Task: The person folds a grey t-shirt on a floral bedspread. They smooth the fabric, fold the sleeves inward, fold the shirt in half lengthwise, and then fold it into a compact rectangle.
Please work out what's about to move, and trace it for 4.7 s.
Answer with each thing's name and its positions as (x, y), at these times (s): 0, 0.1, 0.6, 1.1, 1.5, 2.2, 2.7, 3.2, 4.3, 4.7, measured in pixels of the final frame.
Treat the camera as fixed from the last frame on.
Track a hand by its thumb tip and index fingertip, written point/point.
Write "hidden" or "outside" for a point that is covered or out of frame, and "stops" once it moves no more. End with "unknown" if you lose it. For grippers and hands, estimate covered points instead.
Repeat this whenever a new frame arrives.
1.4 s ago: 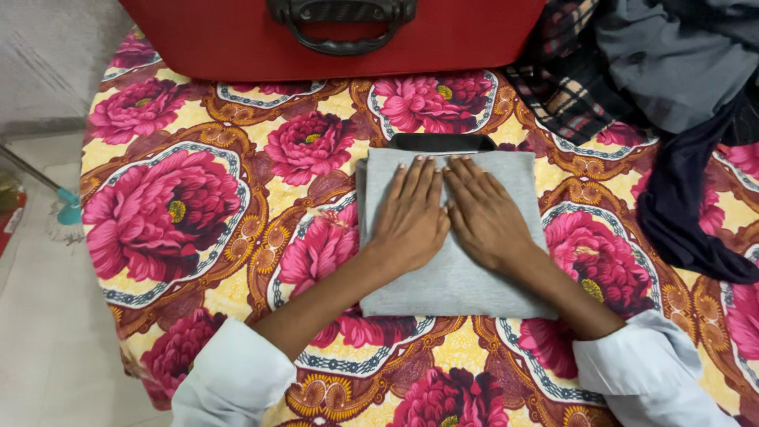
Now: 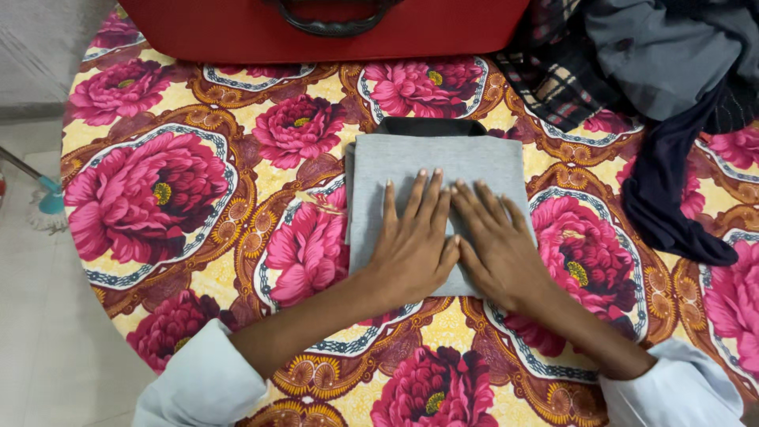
left hand: (455, 242)/(443, 188) (450, 258)/(443, 201) (414, 276)/(400, 216) (474, 281)/(476, 217) (468, 275)/(470, 223) (467, 274)/(467, 224) (467, 279)/(468, 227) (459, 277)/(458, 220) (370, 197)/(342, 150) (376, 212)/(356, 151)
right hand: (458, 242)/(456, 192) (460, 254)/(459, 202) (484, 274)/(485, 221) (473, 309)/(463, 253) (483, 310)/(483, 286) (483, 323)/(475, 300) (482, 318)/(473, 302) (479, 316)/(469, 302) (520, 251)/(525, 232) (513, 262)/(523, 233)

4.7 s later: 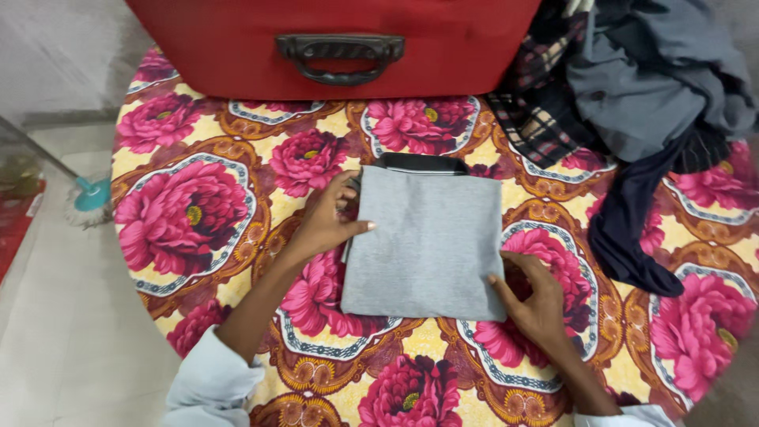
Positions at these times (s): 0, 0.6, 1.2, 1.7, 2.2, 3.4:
grey t-shirt with black collar: (426, 240) (426, 244) (414, 245) (399, 243) (401, 237) (417, 219)
left hand: (371, 228)/(356, 173) (372, 218)/(350, 180) (372, 221)/(357, 180) (383, 238)/(367, 176) (384, 237)/(370, 180) (379, 227)/(367, 178)
right hand: (491, 279)/(501, 254) (487, 256)/(504, 231) (460, 251)/(482, 234) (442, 261)/(424, 220) (443, 261)/(427, 218) (474, 253)/(463, 219)

